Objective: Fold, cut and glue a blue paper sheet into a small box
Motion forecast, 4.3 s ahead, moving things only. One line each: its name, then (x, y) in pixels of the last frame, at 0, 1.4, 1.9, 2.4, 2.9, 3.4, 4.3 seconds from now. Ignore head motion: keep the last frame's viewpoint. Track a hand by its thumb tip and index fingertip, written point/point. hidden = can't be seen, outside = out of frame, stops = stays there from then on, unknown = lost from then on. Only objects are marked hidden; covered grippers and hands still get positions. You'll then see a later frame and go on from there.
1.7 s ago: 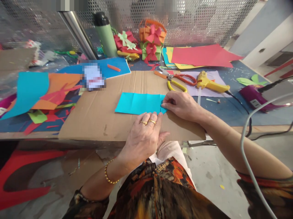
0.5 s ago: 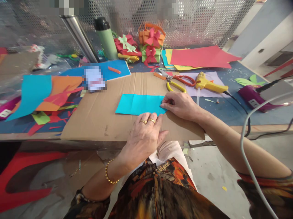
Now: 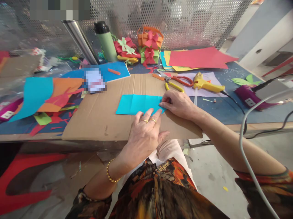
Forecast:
left hand: (168, 130)/(162, 115) (169, 130)/(165, 114) (169, 130)/(163, 114) (169, 130)/(163, 115) (153, 119)/(159, 114) (156, 122)/(162, 118) (170, 126)/(163, 110)
right hand: (161, 104)/(163, 103) (167, 118)/(162, 112) (169, 113)/(164, 114) (163, 114)/(159, 113) (165, 111)/(159, 113) (167, 110)/(158, 111) (165, 110)/(158, 110)

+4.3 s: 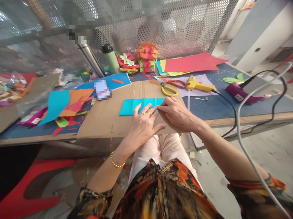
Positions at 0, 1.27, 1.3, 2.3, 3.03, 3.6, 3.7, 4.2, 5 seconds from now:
folded turquoise-blue paper sheet: (142, 105) (143, 105) (143, 105) (145, 111) (145, 114) (146, 117) stops
left hand: (166, 123)/(160, 110) (166, 121)/(160, 111) (166, 121)/(159, 111) (135, 123)/(134, 129) (160, 105)/(157, 105) (161, 105)/(155, 103) (160, 105)/(156, 103) (161, 105)/(157, 105) (163, 108)/(158, 106)
right hand: (162, 110)/(156, 110) (161, 117)/(156, 116) (161, 117)/(156, 116) (162, 115)/(162, 115) (166, 110)/(162, 111) (164, 109)/(170, 109) (165, 110)/(171, 110) (166, 108)/(172, 107) (166, 105)/(171, 105)

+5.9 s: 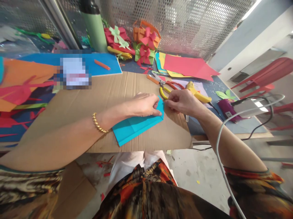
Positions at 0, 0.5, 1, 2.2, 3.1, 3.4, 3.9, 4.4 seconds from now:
folded turquoise-blue paper sheet: (138, 123) (137, 124) (136, 122) (138, 123) (138, 122) (137, 123) (143, 120) (149, 119)
left hand: (158, 114)/(153, 111) (159, 114)/(153, 111) (159, 114)/(153, 110) (159, 112)/(161, 107) (156, 109)/(163, 105) (158, 109)/(162, 106) (158, 107)/(162, 102) (155, 125)/(156, 116)
right hand: (165, 103)/(170, 105) (168, 110)/(165, 113) (168, 112)/(164, 114) (170, 122)/(165, 124) (171, 115)/(166, 117) (168, 117)/(164, 120) (172, 132)/(165, 135) (151, 148)/(150, 140)

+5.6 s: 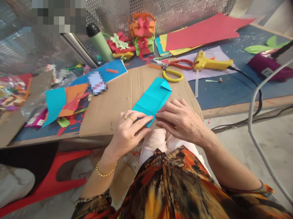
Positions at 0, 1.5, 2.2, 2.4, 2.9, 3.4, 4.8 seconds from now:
left hand: (149, 125)/(152, 119) (162, 114)/(165, 116) (124, 133)/(125, 136) (140, 131)/(144, 119) (148, 127)/(151, 122) (147, 120)/(150, 122) (144, 111)/(144, 115)
right hand: (156, 122)/(156, 120) (164, 116)/(162, 121) (167, 116)/(169, 122) (162, 119)/(157, 121) (158, 123)/(154, 121) (159, 121)/(155, 121) (161, 122)/(154, 116)

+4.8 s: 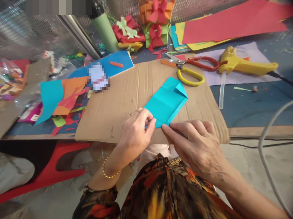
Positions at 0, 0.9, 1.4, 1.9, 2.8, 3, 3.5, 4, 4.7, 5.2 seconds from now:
left hand: (152, 119)/(152, 124) (152, 119)/(151, 123) (152, 118)/(151, 124) (152, 119)/(151, 124) (156, 119)/(156, 123) (156, 120)/(155, 124) (171, 148)/(156, 127) (166, 145)/(156, 126) (162, 140)/(153, 125) (153, 125)/(145, 126)
right hand: (174, 137)/(164, 127) (175, 136)/(164, 127) (174, 137)/(163, 128) (171, 135)/(163, 130) (171, 130)/(166, 129) stops

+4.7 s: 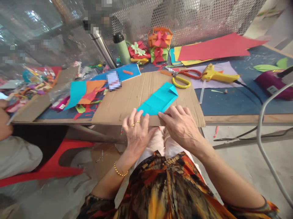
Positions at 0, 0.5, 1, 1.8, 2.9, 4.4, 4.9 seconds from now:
left hand: (157, 126)/(151, 114) (151, 111)/(145, 114) (139, 104)/(136, 104) (138, 105)/(134, 104) (134, 101)/(132, 101) (138, 106)/(140, 105) (139, 106)/(141, 105)
right hand: (163, 119)/(160, 118) (163, 118)/(161, 119) (144, 114)/(145, 117) (147, 114)/(142, 111) (147, 115)/(142, 112) (145, 110)/(147, 113) (148, 114)/(150, 117)

